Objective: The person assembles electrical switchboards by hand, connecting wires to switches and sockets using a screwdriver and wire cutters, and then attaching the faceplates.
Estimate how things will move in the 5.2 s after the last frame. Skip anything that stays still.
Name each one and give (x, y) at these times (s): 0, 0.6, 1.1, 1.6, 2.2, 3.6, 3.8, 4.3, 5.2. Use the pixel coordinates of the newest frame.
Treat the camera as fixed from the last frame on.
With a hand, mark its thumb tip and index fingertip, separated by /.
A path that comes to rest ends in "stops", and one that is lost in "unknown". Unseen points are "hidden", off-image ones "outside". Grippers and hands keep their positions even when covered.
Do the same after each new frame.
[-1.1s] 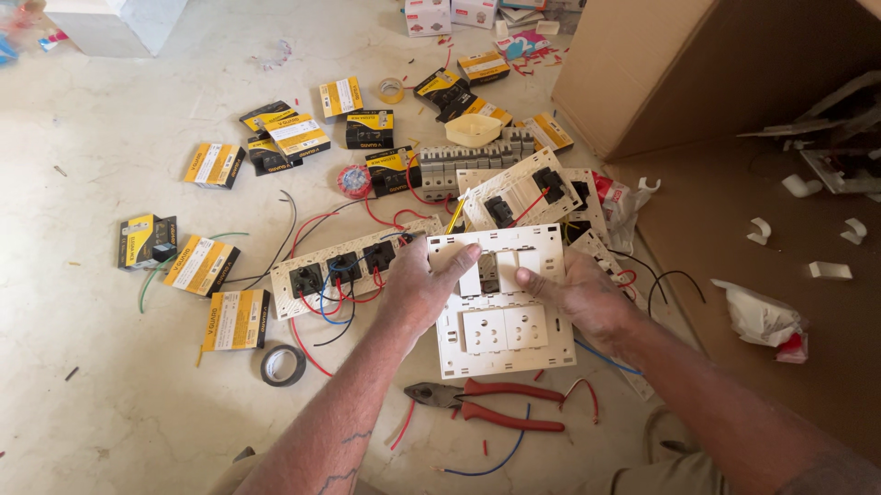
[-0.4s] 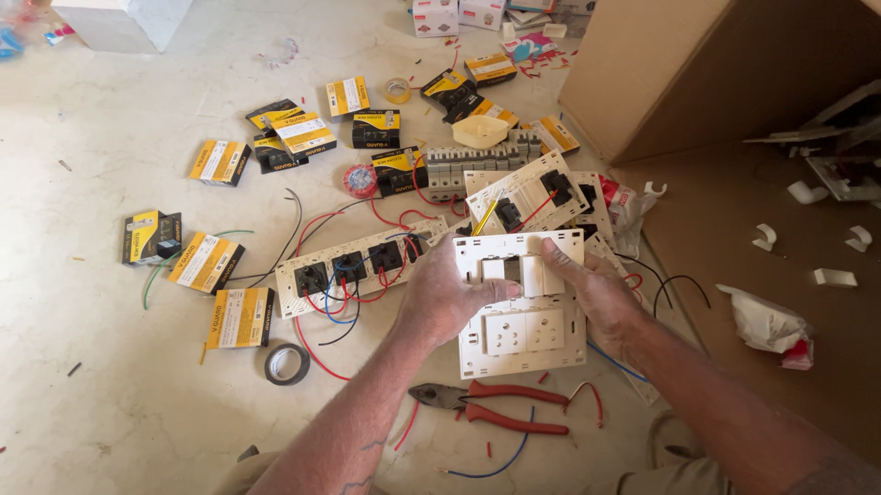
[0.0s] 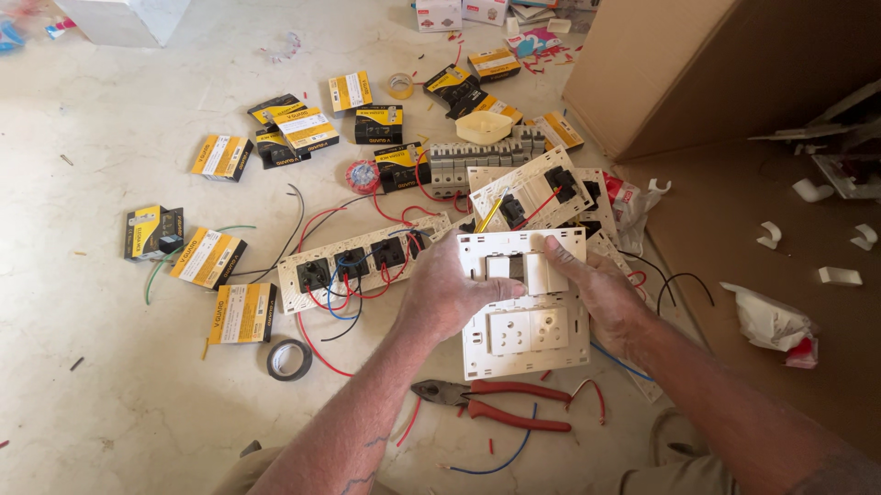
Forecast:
square white switchboard with two sockets: (523, 302) (513, 299) (511, 288) (398, 210) (385, 219) (423, 236) (407, 233) (377, 220) (376, 214)
small switchboard with two black modules: (531, 195) (531, 195) (531, 195) (531, 195) (553, 202) (570, 179) (559, 176) (615, 219) (695, 243)
large white multi-switch board: (551, 221) (551, 221) (551, 221) (551, 221) (551, 221) (551, 221) (551, 221) (551, 221) (691, 148)
thin yellow screwdriver: (489, 216) (470, 207) (464, 196) (397, 182) (310, 163) (375, 168) (352, 167) (302, 168) (299, 167)
left hand: (525, 291)/(482, 250) (502, 249)/(474, 248) (495, 236)/(484, 245) (357, 172)/(367, 180) (354, 176)/(355, 179) (410, 190)/(402, 192) (386, 186)/(378, 182) (349, 179)/(346, 180) (343, 173)/(344, 175)
right hand: (551, 242)/(534, 256) (535, 269)/(521, 266) (548, 250)/(526, 257) (522, 258)/(554, 203) (567, 206)/(580, 200) (584, 215)/(586, 167) (597, 215)/(584, 179) (521, 285)/(517, 213) (749, 161)/(732, 166)

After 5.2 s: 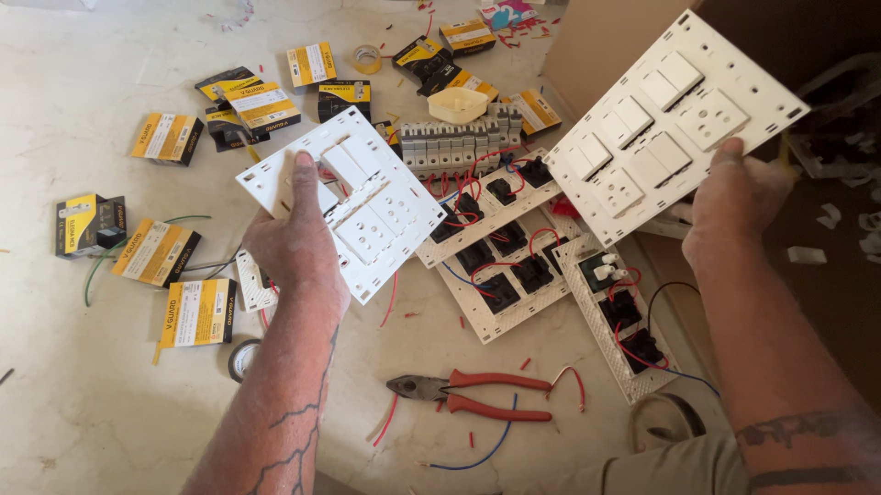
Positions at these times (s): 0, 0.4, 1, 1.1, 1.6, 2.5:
square white switchboard with two sockets: (344, 203) (373, 216) (364, 217) (361, 216) (454, 267) (508, 258)
large white multi-switch board: (672, 128) (647, 137) (643, 177) stops
red-handled pliers: (461, 392) (461, 392) (451, 394) (456, 379) (594, 257) hidden
thin yellow screwdriver: (253, 153) (301, 147) (277, 155) (274, 155) (306, 168) (358, 189)
left hand: (305, 160)/(306, 161) (340, 168)/(340, 169) (317, 169)/(324, 173) (313, 170)/(321, 173) (421, 214)/(425, 227) (380, 195)/(360, 217)
right hand: (729, 140)/(710, 145) (629, 197)/(672, 221) (459, 422)/(469, 377) (455, 400)/(478, 373) (555, 267)/(548, 269) (540, 260)/(519, 246)

